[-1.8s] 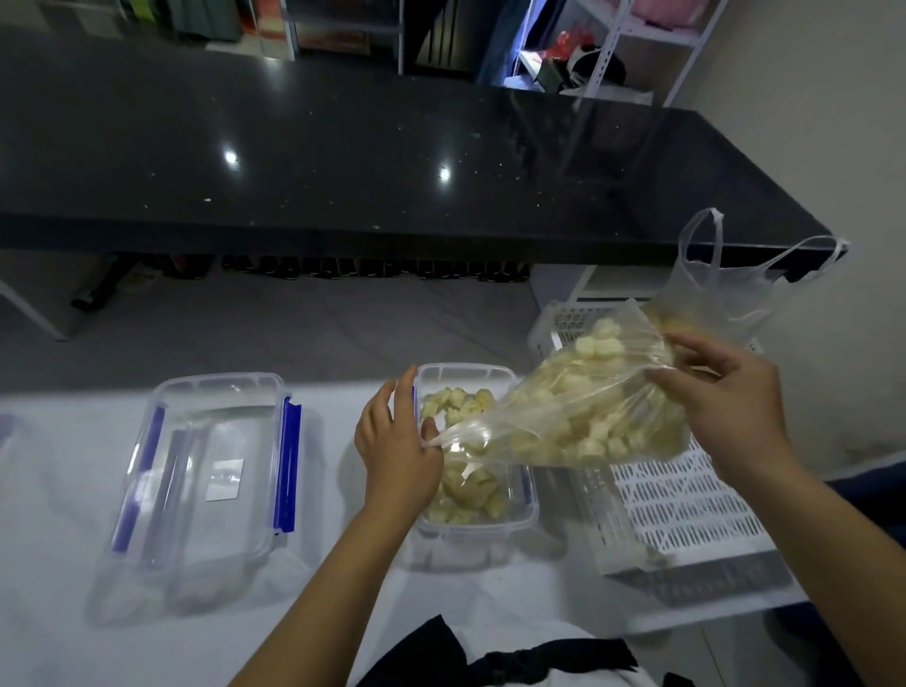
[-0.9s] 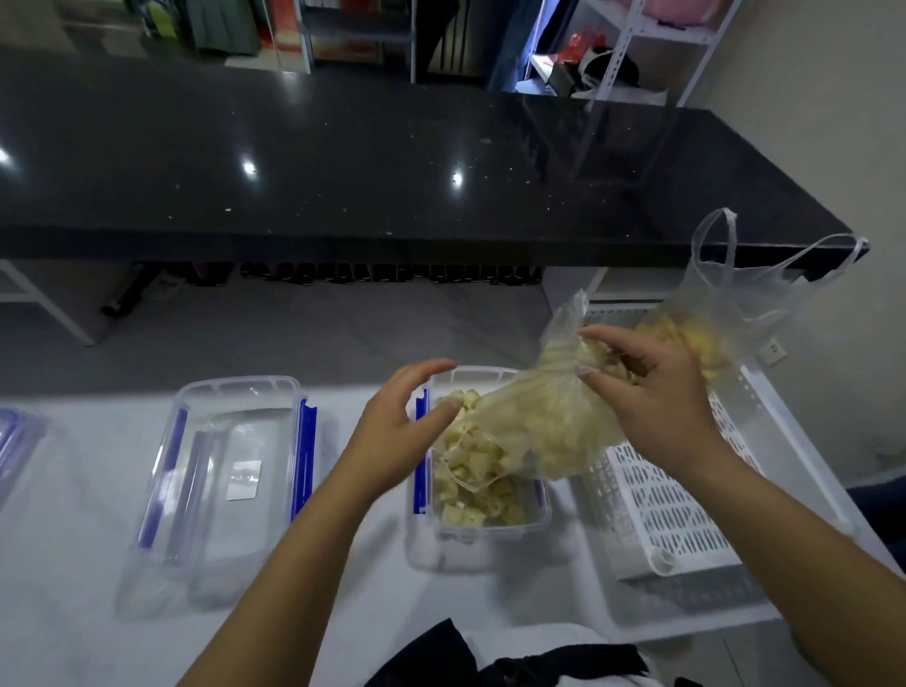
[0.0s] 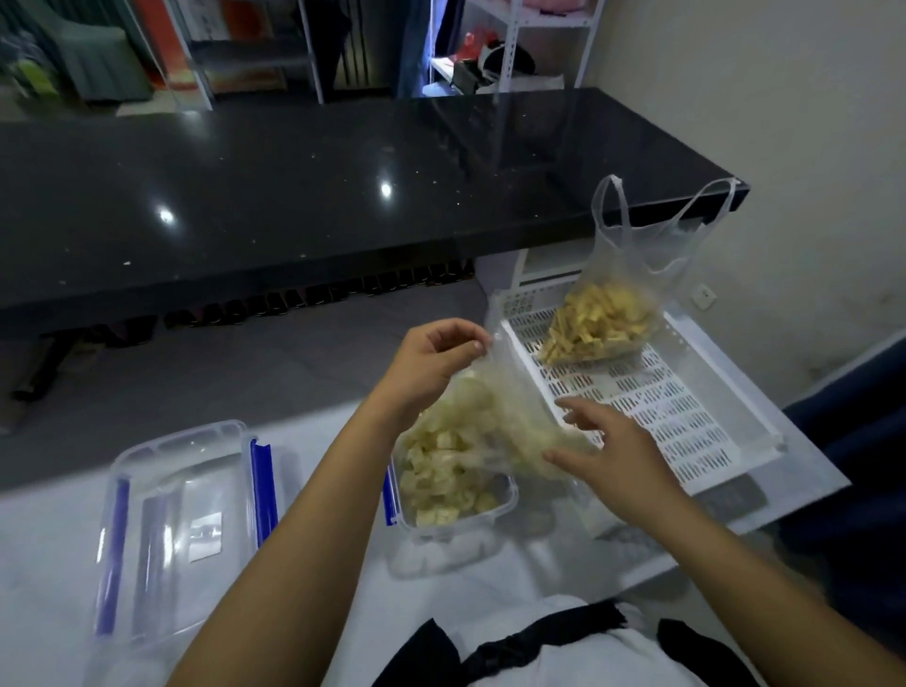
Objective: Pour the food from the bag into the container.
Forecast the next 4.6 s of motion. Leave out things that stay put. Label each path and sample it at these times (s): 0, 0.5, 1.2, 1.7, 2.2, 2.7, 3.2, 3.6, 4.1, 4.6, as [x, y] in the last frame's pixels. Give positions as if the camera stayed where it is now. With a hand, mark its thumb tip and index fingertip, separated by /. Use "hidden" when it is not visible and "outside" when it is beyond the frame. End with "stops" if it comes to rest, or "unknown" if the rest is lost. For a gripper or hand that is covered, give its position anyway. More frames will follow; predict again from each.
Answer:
clear plastic bag for pale food chunks: [503, 411] [513, 417] [493, 393] [490, 390] [491, 393] [509, 369] [479, 335] [466, 319] [482, 289] [585, 304]
left hand: [477, 349]/[490, 344] [486, 357]/[498, 346] [417, 322]/[430, 311] [412, 320]/[426, 310] [410, 331]/[425, 320] [419, 304]/[432, 292] [375, 251]/[387, 235] [354, 227]/[368, 212] [338, 195]/[349, 173] [471, 226]/[476, 218]
right hand: [542, 451]/[550, 399] [582, 466]/[581, 462] [593, 394]/[594, 397] [604, 389]/[605, 390] [618, 377]/[615, 376] [642, 330]/[644, 332] [607, 259]/[601, 258] [610, 226]/[602, 225] [651, 185]/[646, 182] [769, 197]/[773, 203]

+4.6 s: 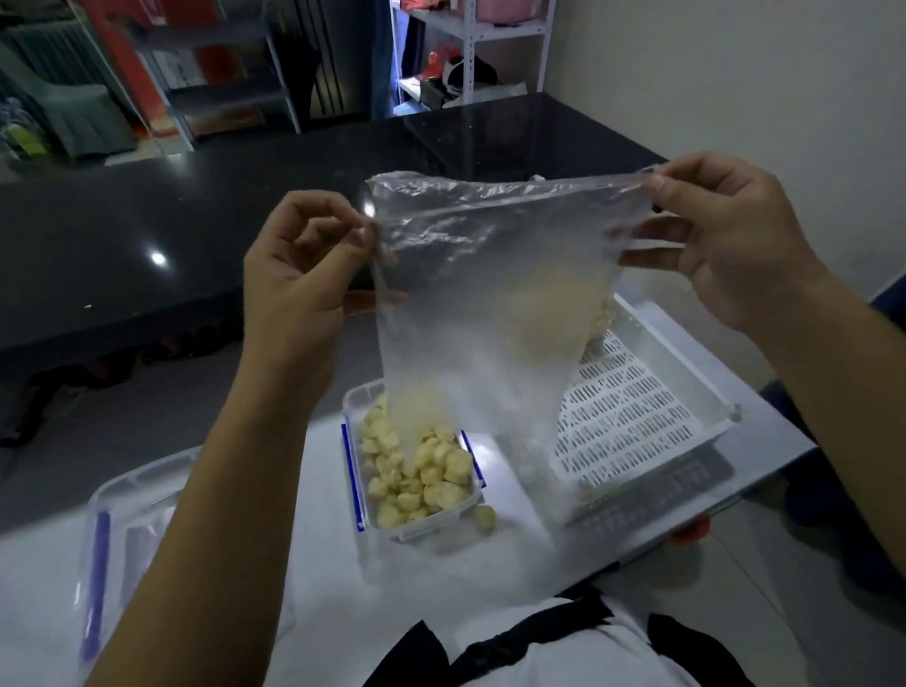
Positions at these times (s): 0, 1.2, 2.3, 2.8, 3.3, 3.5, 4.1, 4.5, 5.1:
clear plastic bag for pale food chunks: [495, 297] [620, 390] [621, 401] stops
clear container with blue latches: [412, 463] [412, 463] [414, 449] [377, 486] [376, 506] [365, 489] [362, 480] [365, 489] [365, 489]
single pale food chunk: [484, 517] [484, 517] [484, 517] [484, 517] [484, 517] [484, 517] [484, 517] [484, 522] [381, 485]
left hand: [370, 238]/[367, 229] [622, 431]/[588, 406] [353, 447]/[368, 442] [299, 468]/[326, 483] [274, 478]/[301, 493] [277, 470]/[310, 486] [279, 463]/[308, 476] [362, 554]/[311, 497] [358, 576]/[303, 514]
right hand: [648, 181]/[650, 186] [631, 426]/[601, 404] [459, 402]/[451, 417] [403, 418]/[397, 452] [409, 434]/[399, 468] [395, 424]/[388, 456] [392, 413]/[387, 446] [478, 540]/[464, 497] [381, 504]/[367, 472]

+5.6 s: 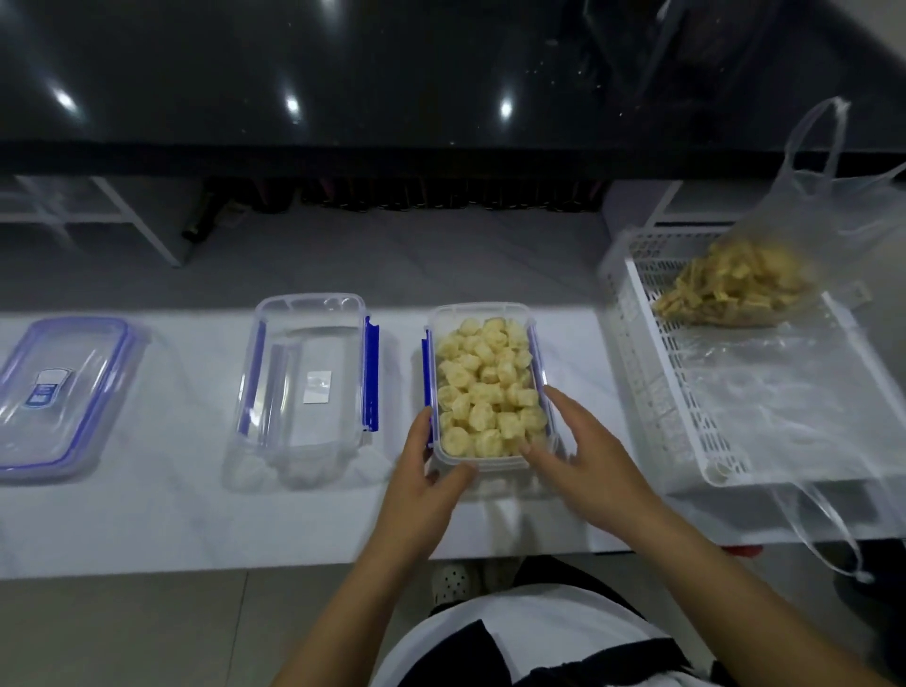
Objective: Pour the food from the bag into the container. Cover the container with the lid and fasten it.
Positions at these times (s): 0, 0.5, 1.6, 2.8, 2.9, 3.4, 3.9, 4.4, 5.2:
clear lid with blue rim: [51, 392] [51, 392] [31, 391] [491, 362] [518, 364] [519, 367] stops
left hand: [467, 462]/[441, 404] [499, 439]/[457, 365] [30, 472]/[3, 392] [461, 464]/[439, 370] [497, 463]/[478, 378] [509, 453]/[476, 371] [493, 444]/[479, 383] [483, 403]/[435, 360] [469, 389]/[446, 351]
right hand: [518, 439]/[527, 385] [538, 417]/[541, 353] [21, 481]/[81, 381] [494, 472]/[529, 366] [521, 463]/[556, 363] [529, 454]/[544, 366] [546, 428]/[542, 379] [520, 425]/[512, 353] [533, 389]/[543, 317]

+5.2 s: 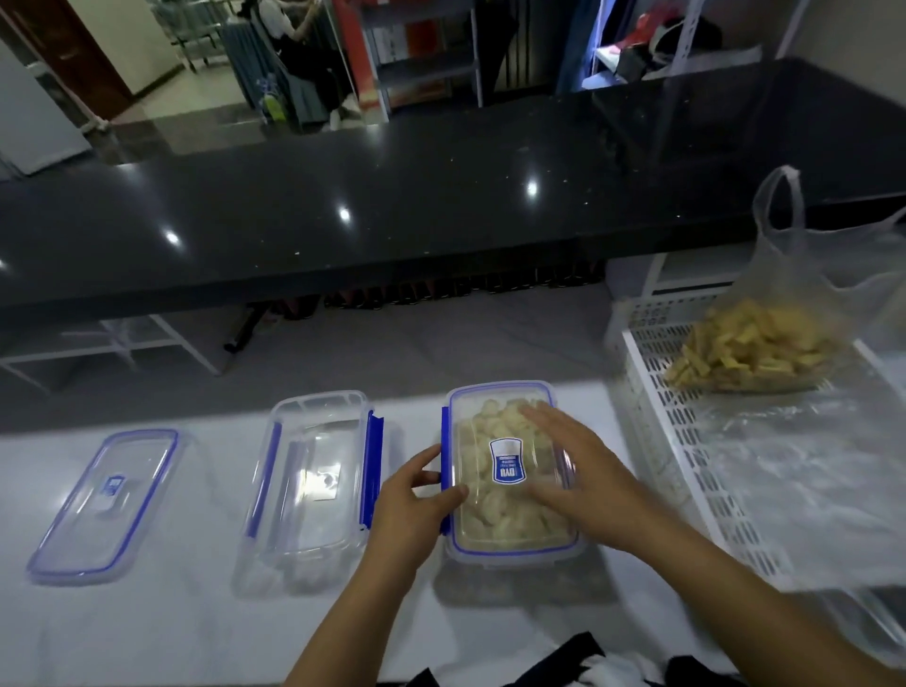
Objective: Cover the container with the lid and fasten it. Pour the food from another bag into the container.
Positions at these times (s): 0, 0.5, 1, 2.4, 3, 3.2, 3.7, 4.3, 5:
clear container with blue latches: [508, 475] [509, 472] [510, 466] [203, 533] stops
clear plastic bag for yellow food sticks: [772, 323] [772, 323] [772, 323] [772, 323] [779, 329] [787, 327] [785, 321] [460, 426] [360, 467]
left hand: [462, 482]/[440, 442] [462, 479]/[443, 438] [463, 476]/[445, 437] [726, 241]/[738, 134] [897, 207]/[886, 91] outside/[896, 61] outside [307, 171]/[229, 72] [132, 362]/[129, 297]
right hand: [522, 481]/[521, 405] [553, 471]/[553, 433] [553, 466]/[547, 437] outside outside outside [863, 381]/[774, 353] [496, 453]/[482, 410] [342, 497]/[390, 456]

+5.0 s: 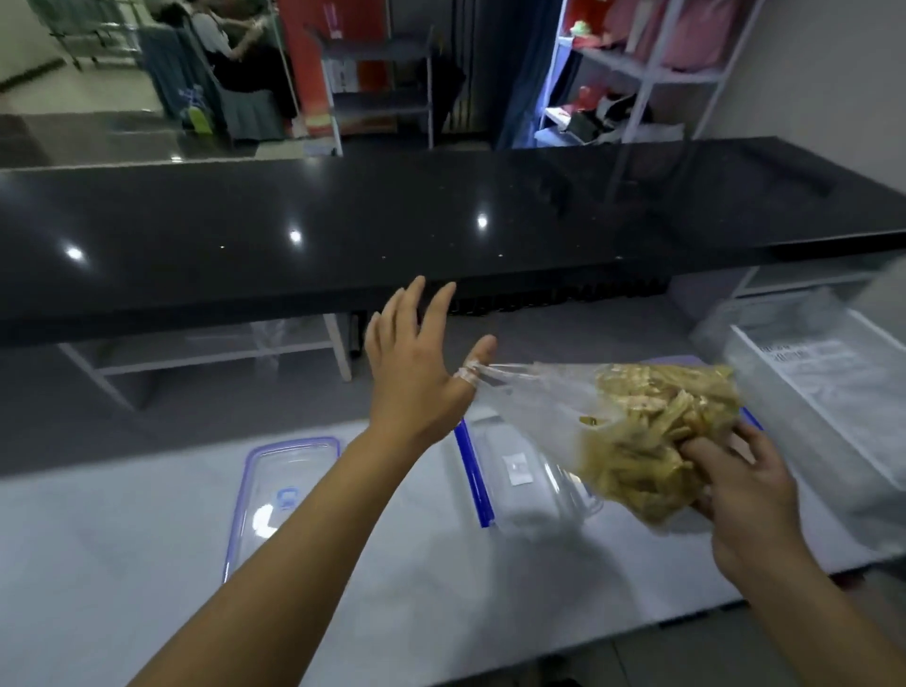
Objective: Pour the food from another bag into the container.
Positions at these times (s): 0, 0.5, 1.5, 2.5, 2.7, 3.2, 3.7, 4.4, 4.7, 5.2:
clear plastic bag for yellow food sticks: [630, 432] [660, 415] [638, 383] [634, 376] [628, 378] [617, 381] [628, 381] [637, 365] [609, 362] [579, 387]
left hand: [485, 338]/[448, 282] [497, 378]/[476, 335] [486, 399]/[459, 356] [487, 402]/[470, 363] [478, 408]/[461, 367] [484, 425]/[472, 374] [493, 422]/[487, 376] [503, 418]/[498, 379] [519, 423]/[505, 394] [574, 415]/[531, 340]
right hand: [681, 444]/[710, 408] [715, 417]/[742, 376] [695, 369]/[714, 323] [689, 350]/[696, 313] [682, 348]/[693, 309] [675, 337]/[687, 300] [690, 341]/[708, 296] [691, 321]/[701, 281] [660, 329]/[662, 280] [617, 342]/[601, 294]

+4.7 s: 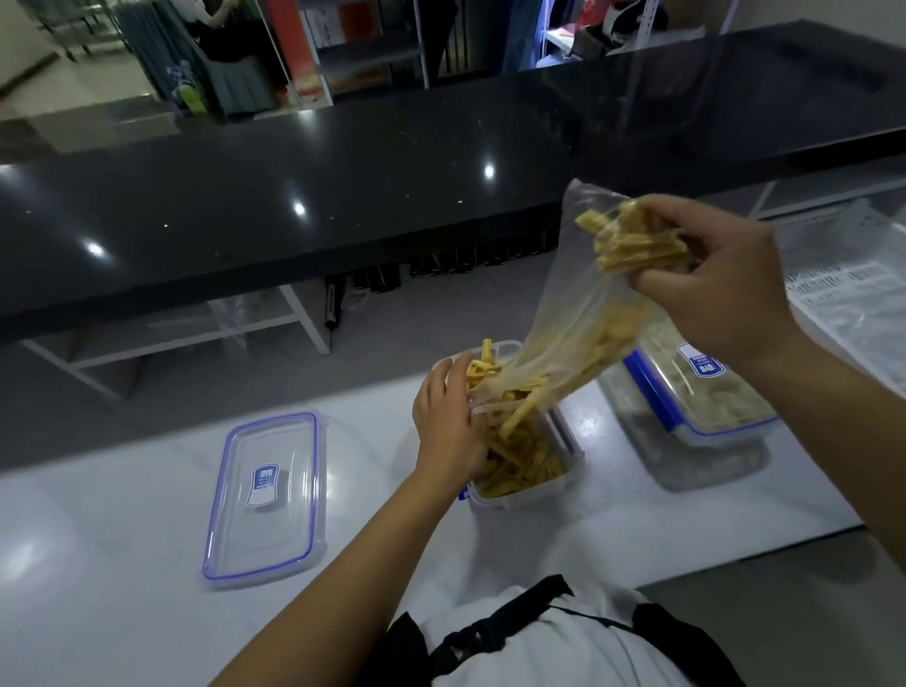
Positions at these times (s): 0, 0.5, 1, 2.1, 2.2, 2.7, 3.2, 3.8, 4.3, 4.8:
clear plastic bag for yellow food sticks: [587, 312] [549, 341] [534, 350] [522, 344] [519, 297] [521, 255] [503, 212] [512, 269] [681, 358] outside
left hand: [484, 387]/[474, 357] [519, 377]/[481, 296] [475, 256]/[485, 252] [501, 351]/[508, 348] [478, 308]/[488, 311] [463, 266]/[476, 272] [442, 227]/[451, 235] [448, 301]/[437, 272] [602, 362]/[602, 309] outside
right hand: [623, 269]/[619, 208] [573, 289]/[548, 233] [546, 345]/[544, 261] [578, 363]/[568, 359] [591, 329]/[579, 328] [580, 304]/[571, 305] [575, 279]/[559, 274] [595, 310]/[590, 304] [809, 372]/[812, 372] outside

